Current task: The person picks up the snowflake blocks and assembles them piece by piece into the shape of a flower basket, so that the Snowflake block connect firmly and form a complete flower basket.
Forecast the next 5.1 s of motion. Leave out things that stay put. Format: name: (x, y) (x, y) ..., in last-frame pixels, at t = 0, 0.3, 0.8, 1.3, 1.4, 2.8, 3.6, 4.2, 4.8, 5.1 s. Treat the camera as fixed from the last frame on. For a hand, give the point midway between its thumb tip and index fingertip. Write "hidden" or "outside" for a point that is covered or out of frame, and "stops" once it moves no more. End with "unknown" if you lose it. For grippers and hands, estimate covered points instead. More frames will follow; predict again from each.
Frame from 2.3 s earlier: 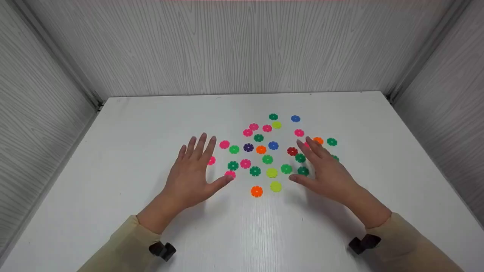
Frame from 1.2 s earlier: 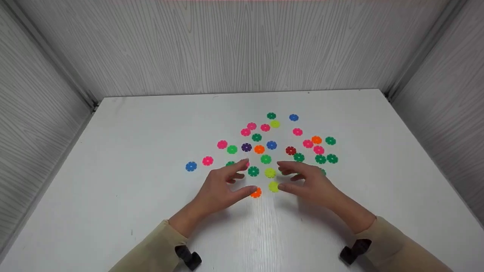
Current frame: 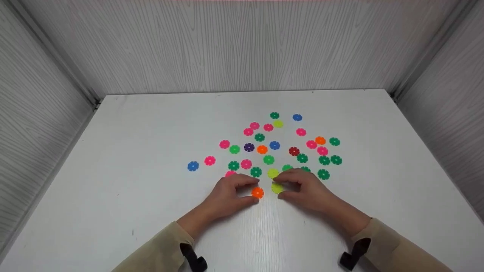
orange snowflake block: (258, 193) (258, 193) (258, 194) (255, 195) (255, 195) (254, 183) (257, 187) (257, 186) (258, 188) (253, 185)
yellow snowflake block: (277, 188) (277, 190) (277, 190) (280, 189) (281, 189) (269, 181) (267, 183) (267, 183) (268, 184) (263, 179)
right hand: (272, 185) (271, 186) (271, 187) (271, 187) (271, 187) (266, 176) (265, 180) (264, 181) (263, 183) (266, 175)

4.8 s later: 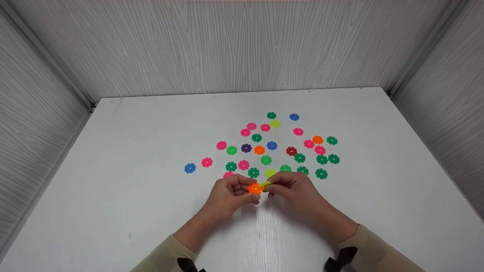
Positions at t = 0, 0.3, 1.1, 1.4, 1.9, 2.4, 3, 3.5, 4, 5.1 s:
orange snowflake block: (256, 189) (251, 186) (242, 177) (244, 179) (250, 182) (252, 186) (252, 185) (243, 177) (244, 177) (247, 179)
yellow snowflake block: (265, 184) (260, 180) (247, 171) (248, 172) (257, 176) (257, 178) (257, 177) (245, 168) stops
yellow snowflake block: (271, 173) (272, 174) (275, 176) (272, 177) (262, 179) (261, 182) (261, 180) (251, 171) stops
light green snowflake block: (285, 168) (285, 168) (285, 168) (285, 168) (285, 168) (285, 168) (285, 168) (285, 168) (285, 169) (260, 178)
left hand: (255, 184) (252, 180) (242, 173) (245, 175) (250, 179) (252, 182) (253, 181) (244, 172) (245, 173) (247, 175)
right hand: (261, 183) (264, 176) (265, 174) (265, 175) (259, 175) (257, 179) (260, 176) (284, 157) (281, 165) (255, 176)

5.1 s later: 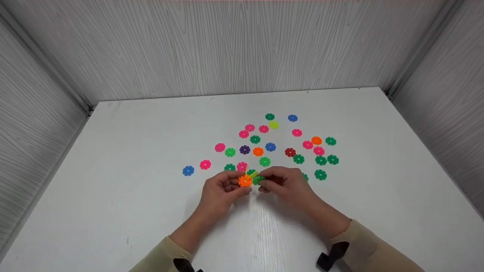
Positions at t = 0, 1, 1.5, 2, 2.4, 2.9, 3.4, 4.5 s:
orange snowflake block: (245, 181) (250, 184) (251, 186) (254, 189) (252, 187) (239, 175) (240, 176) (245, 181)
yellow snowflake block: (246, 172) (247, 175) (249, 176) (249, 180) (245, 179) (232, 168) (233, 169) (237, 176)
yellow snowflake block: (253, 175) (255, 176) (252, 178) (254, 181) (253, 178) (238, 167) (239, 168) (244, 173)
light green snowflake block: (259, 180) (259, 181) (259, 183) (262, 183) (261, 180) (246, 168) (248, 169) (250, 173)
light green snowflake block: (265, 162) (265, 162) (265, 162) (265, 162) (265, 162) (265, 162) (265, 161) (258, 177)
left hand: (245, 177) (248, 181) (249, 183) (249, 179) (247, 179) (234, 168) (235, 168) (240, 174)
right hand: (254, 178) (258, 176) (257, 178) (260, 178) (261, 172) (263, 158) (261, 157) (254, 174)

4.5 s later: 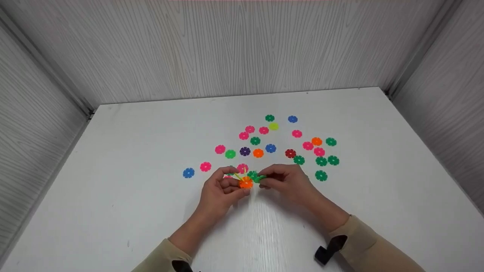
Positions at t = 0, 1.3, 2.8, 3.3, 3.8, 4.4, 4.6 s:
orange snowflake block: (246, 183) (251, 187) (242, 172) (242, 172) (244, 174) (251, 180) (251, 181)
yellow snowflake block: (244, 175) (246, 178) (233, 167) (232, 166) (235, 169) (241, 174) (241, 177)
light green snowflake block: (250, 175) (251, 179) (239, 161) (238, 161) (241, 163) (246, 170) (247, 171)
light green snowflake block: (259, 178) (259, 182) (246, 162) (246, 162) (248, 165) (254, 170) (255, 172)
dark green snowflake block: (253, 175) (253, 175) (253, 175) (256, 182) (258, 186) (259, 175) (259, 177)
left hand: (241, 176) (247, 182) (234, 169) (233, 169) (235, 171) (241, 177) (242, 178)

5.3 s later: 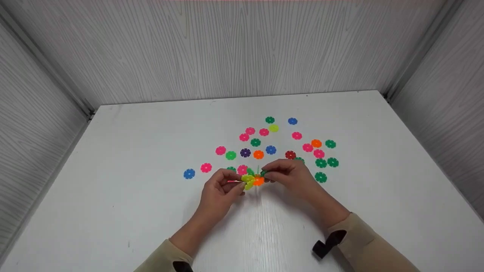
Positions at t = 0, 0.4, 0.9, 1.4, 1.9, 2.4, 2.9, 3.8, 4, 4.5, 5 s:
light green snowflake block: (251, 173) (245, 175) (244, 174) (244, 175) (244, 175) (243, 175) (242, 174) (243, 180) (244, 179) (240, 176) (240, 176)
light green snowflake block: (257, 172) (252, 171) (251, 171) (251, 171) (250, 171) (249, 171) (248, 171) (249, 176) (249, 174) (245, 172) (246, 171)
dark green snowflake block: (263, 173) (259, 172) (258, 171) (258, 172) (258, 172) (258, 172) (257, 171) (256, 173) (256, 173) stops
dark green snowflake block: (300, 160) (300, 160) (300, 160) (299, 162) (301, 163) (280, 165) (261, 175) stops
right hand: (259, 170) (272, 159) (295, 152) (294, 158) (294, 157) (274, 161) (258, 172) (256, 174) (257, 173) (292, 166) (294, 175)

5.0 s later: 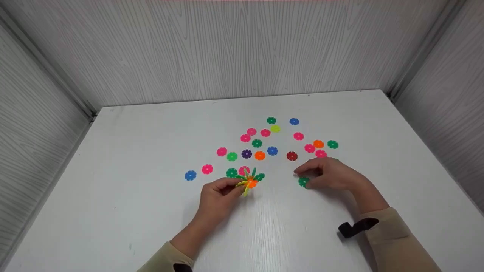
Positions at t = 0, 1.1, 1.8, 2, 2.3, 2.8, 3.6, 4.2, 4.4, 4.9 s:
yellow snowflake block: (247, 191) (249, 190) (255, 191) (257, 193) (255, 193) (258, 198) (252, 194) stops
yellow snowflake block: (241, 184) (243, 185) (247, 189) (248, 192) (248, 193) (251, 197) (247, 193) stops
light green snowflake block: (241, 178) (240, 178) (243, 182) (244, 186) (243, 186) (245, 190) (243, 185) stops
light green snowflake block: (247, 173) (245, 173) (245, 176) (244, 179) (243, 179) (244, 184) (242, 179) stops
dark green snowflake block: (304, 181) (262, 179) (264, 176) (264, 178) (263, 179) (264, 182) (261, 178) stops
dark green snowflake block: (322, 179) (322, 179) (322, 179) (322, 179) (322, 179) (322, 179) (322, 179) (322, 178) (321, 178) (302, 179)
right hand: (296, 176) (255, 178) (257, 175) (257, 175) (258, 174) (260, 178) (275, 168) (317, 173) (316, 175) (293, 178)

